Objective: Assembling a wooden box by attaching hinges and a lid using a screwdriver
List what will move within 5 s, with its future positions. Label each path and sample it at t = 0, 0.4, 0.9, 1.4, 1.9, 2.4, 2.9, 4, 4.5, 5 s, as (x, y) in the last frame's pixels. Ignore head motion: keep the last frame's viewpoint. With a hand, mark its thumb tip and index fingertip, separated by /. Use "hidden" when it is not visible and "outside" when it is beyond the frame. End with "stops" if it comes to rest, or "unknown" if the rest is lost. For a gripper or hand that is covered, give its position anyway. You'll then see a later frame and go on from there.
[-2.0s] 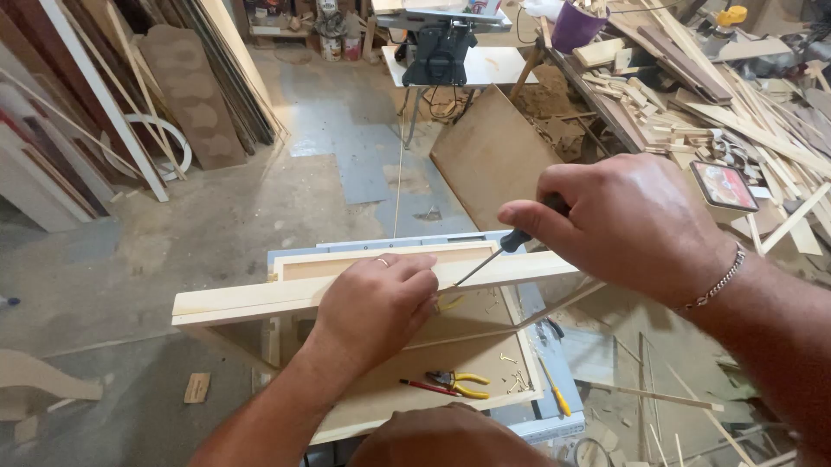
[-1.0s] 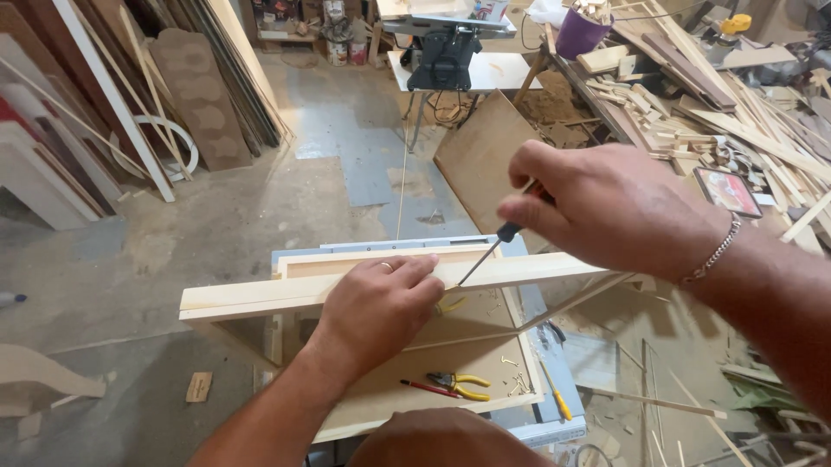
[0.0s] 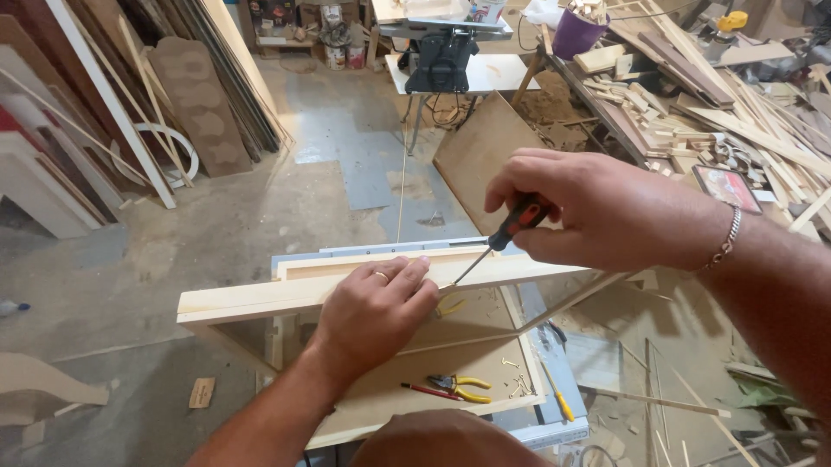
black and orange screwdriver: (504, 236) (549, 223) (464, 267) (461, 265) (468, 265) (515, 333) hidden (438, 348) hidden hidden
wood-framed glass box lid: (406, 304) (410, 302) (415, 300) (412, 300) (412, 301) (416, 298) (450, 291) (435, 292) (463, 295) (462, 294)
small brass hook latch: (444, 289) (447, 284) (442, 285) (442, 285) (442, 285) (449, 299) (444, 309) hidden hidden hidden
left hand: (427, 285)/(424, 291) (423, 274)/(424, 286) (437, 294)/(433, 286) (435, 293)/(434, 282) (433, 289)/(432, 279) (434, 297)/(437, 295) (435, 293)/(408, 320) (443, 324)/(414, 328) (446, 337)/(446, 301) (444, 333)/(437, 309)
right hand: (525, 240)/(497, 215) (529, 243)/(514, 238) (452, 272)/(471, 276) (448, 275)/(473, 274) (456, 277)/(468, 275) (497, 346)/(498, 344) (534, 375)/(535, 382) (422, 344)/(429, 343) (573, 382)/(572, 388) (544, 363)/(543, 369)

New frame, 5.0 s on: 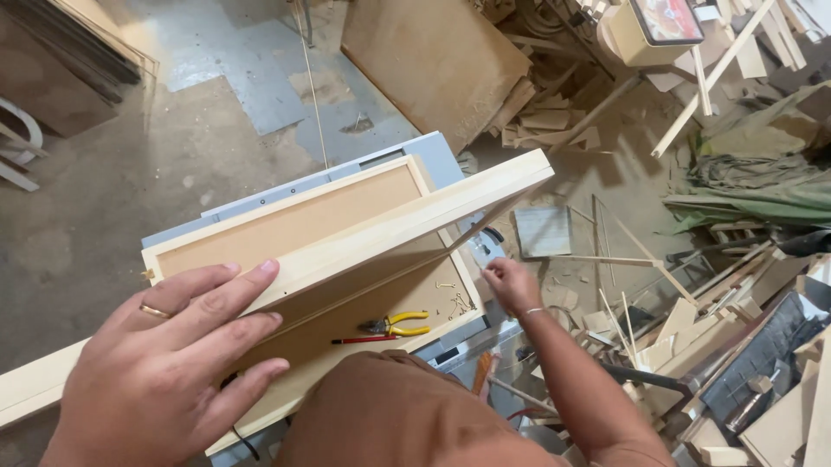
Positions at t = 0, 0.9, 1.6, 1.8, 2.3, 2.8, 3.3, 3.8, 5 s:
wood-framed glass box lid: (305, 288) (289, 296) (292, 300) (291, 302) (286, 309) (283, 307) (295, 298) stops
left hand: (283, 357)/(271, 324) (285, 364)/(267, 332) (289, 368)/(274, 329) (292, 367)/(272, 330) (288, 374)/(271, 337) (287, 374)/(266, 333) (289, 365)/(273, 325) stops
right hand: (481, 272)/(482, 277) (459, 292)/(458, 288) (453, 290)/(451, 285) (452, 295)/(446, 289) (439, 293)/(436, 281) (462, 279)/(450, 273) (483, 300)/(475, 297) (467, 294)/(453, 281) (447, 286)/(445, 282)

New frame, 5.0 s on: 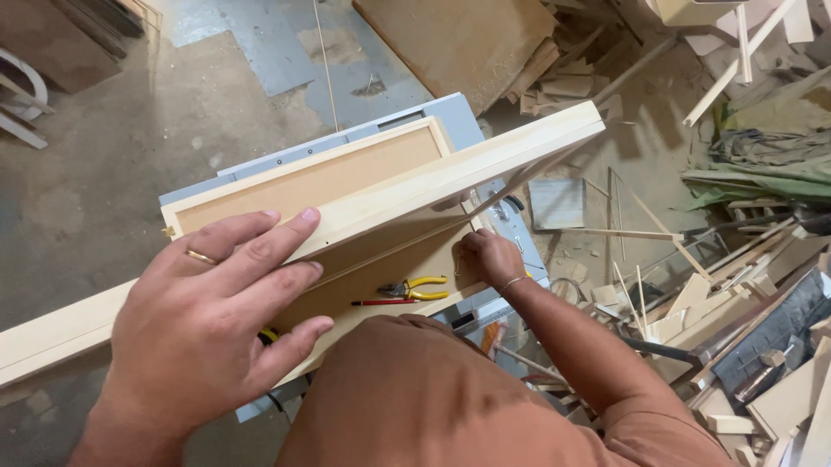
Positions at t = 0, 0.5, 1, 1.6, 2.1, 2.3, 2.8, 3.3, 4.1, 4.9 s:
black and orange screwdriver: hidden hidden (418, 262) (348, 241) (350, 276) (361, 274) (378, 247) hidden hidden hidden
wood-framed glass box lid: (332, 252) (327, 252) (268, 288) (256, 300) (245, 307) (251, 305) (261, 292) (267, 286) (274, 278) (276, 280)
small brass hook latch: hidden hidden hidden hidden (272, 259) (284, 247) (315, 254) (304, 256) (287, 252) (314, 247)
left hand: (329, 317)/(312, 274) (329, 319)/(312, 273) (299, 265)/(304, 252) (287, 286)/(303, 277) (275, 279)/(283, 291) (280, 287)/(296, 252) (297, 262)/(294, 265) (296, 255)/(293, 258) (283, 272)/(280, 227) (299, 246)/(296, 251)
right hand: (466, 252)/(464, 248) (471, 246)/(468, 253) (380, 226)/(398, 238) (295, 243)/(308, 247) (304, 277)/(301, 282) (314, 275)/(314, 291) (339, 248)/(336, 258) (332, 259)/(307, 266) (330, 254)/(314, 256) (345, 257)/(325, 251)

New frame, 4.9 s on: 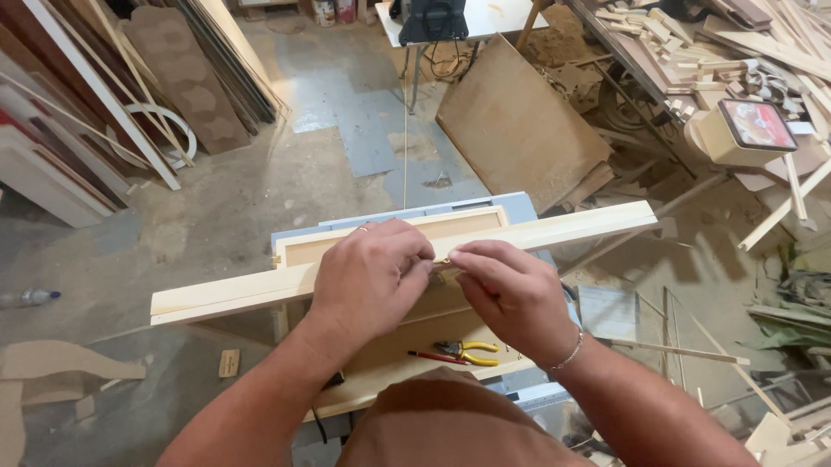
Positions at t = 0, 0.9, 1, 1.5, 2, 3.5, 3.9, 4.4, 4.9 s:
black and orange screwdriver: hidden hidden hidden hidden hidden hidden (530, 295) (535, 275) (541, 252)
wood-framed glass box lid: (405, 283) (440, 260) (441, 259) (439, 260) (428, 266) (413, 273) (390, 279) (377, 289) (372, 290)
right hand: (462, 271)/(453, 261) (547, 333)/(546, 333) (525, 345)/(520, 340) (499, 345)/(498, 336) (497, 346)/(490, 337) (497, 342)/(495, 336) (488, 294)/(499, 284) (449, 247)/(442, 249) (443, 251)/(437, 255)

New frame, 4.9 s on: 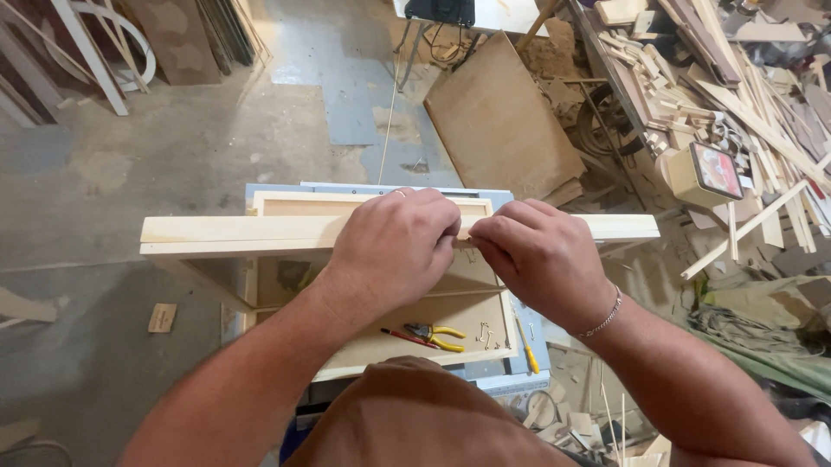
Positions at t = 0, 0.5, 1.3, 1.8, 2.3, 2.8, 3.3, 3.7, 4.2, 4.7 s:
black and orange screwdriver: (588, 247) (606, 222) (528, 205) (563, 182) (548, 176) (543, 175) (536, 196) (539, 196) (552, 193) (559, 203)
wood-framed glass box lid: (395, 259) (390, 260) (399, 259) (411, 260) (411, 262) (410, 262) (412, 262) (419, 262) (429, 267) (439, 273)
right hand: (481, 231)/(476, 234) (469, 227)/(474, 231) (505, 225)/(500, 197) (598, 130)/(596, 122) (570, 125)/(565, 132) (568, 122)/(562, 134) (549, 187)/(547, 160) (555, 194)/(569, 161) (551, 205)/(604, 168) (577, 209)/(575, 178)

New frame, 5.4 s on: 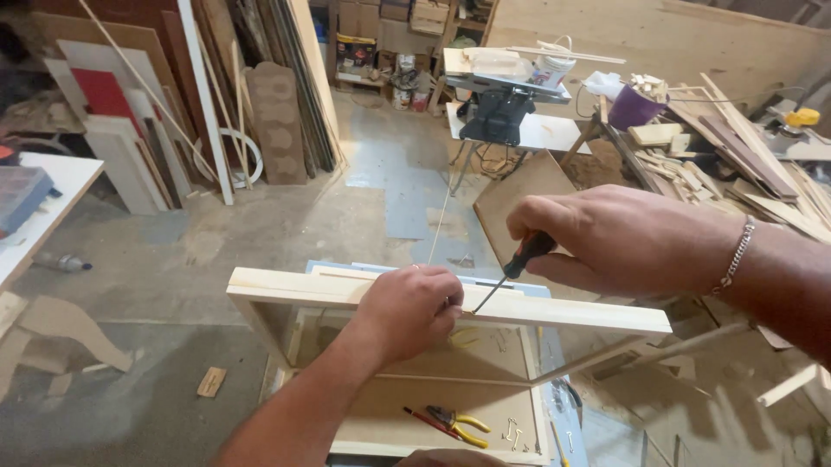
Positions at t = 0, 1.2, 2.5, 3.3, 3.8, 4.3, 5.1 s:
black and orange screwdriver: (517, 265) (526, 266) (624, 201) (525, 274) (534, 400) (533, 355) (533, 292)
wood-framed glass box lid: (431, 335) (420, 333) (430, 328) (445, 325) (441, 318) (445, 322) (423, 325)
small brass hook latch: (466, 313) (458, 316) (457, 313) (458, 307) (456, 299) (456, 302) (455, 310)
left hand: (453, 309)/(449, 309) (433, 315)/(436, 316) (434, 308)/(441, 301) (439, 299)/(451, 295) (437, 295)/(451, 293) (442, 301)/(442, 300) (453, 319)/(432, 306)
right hand: (530, 268)/(529, 238) (510, 281)/(554, 261) (630, 240)/(657, 222) (523, 295)/(524, 279) (530, 404)/(525, 398) (487, 408)/(492, 402) (531, 300)/(529, 283)

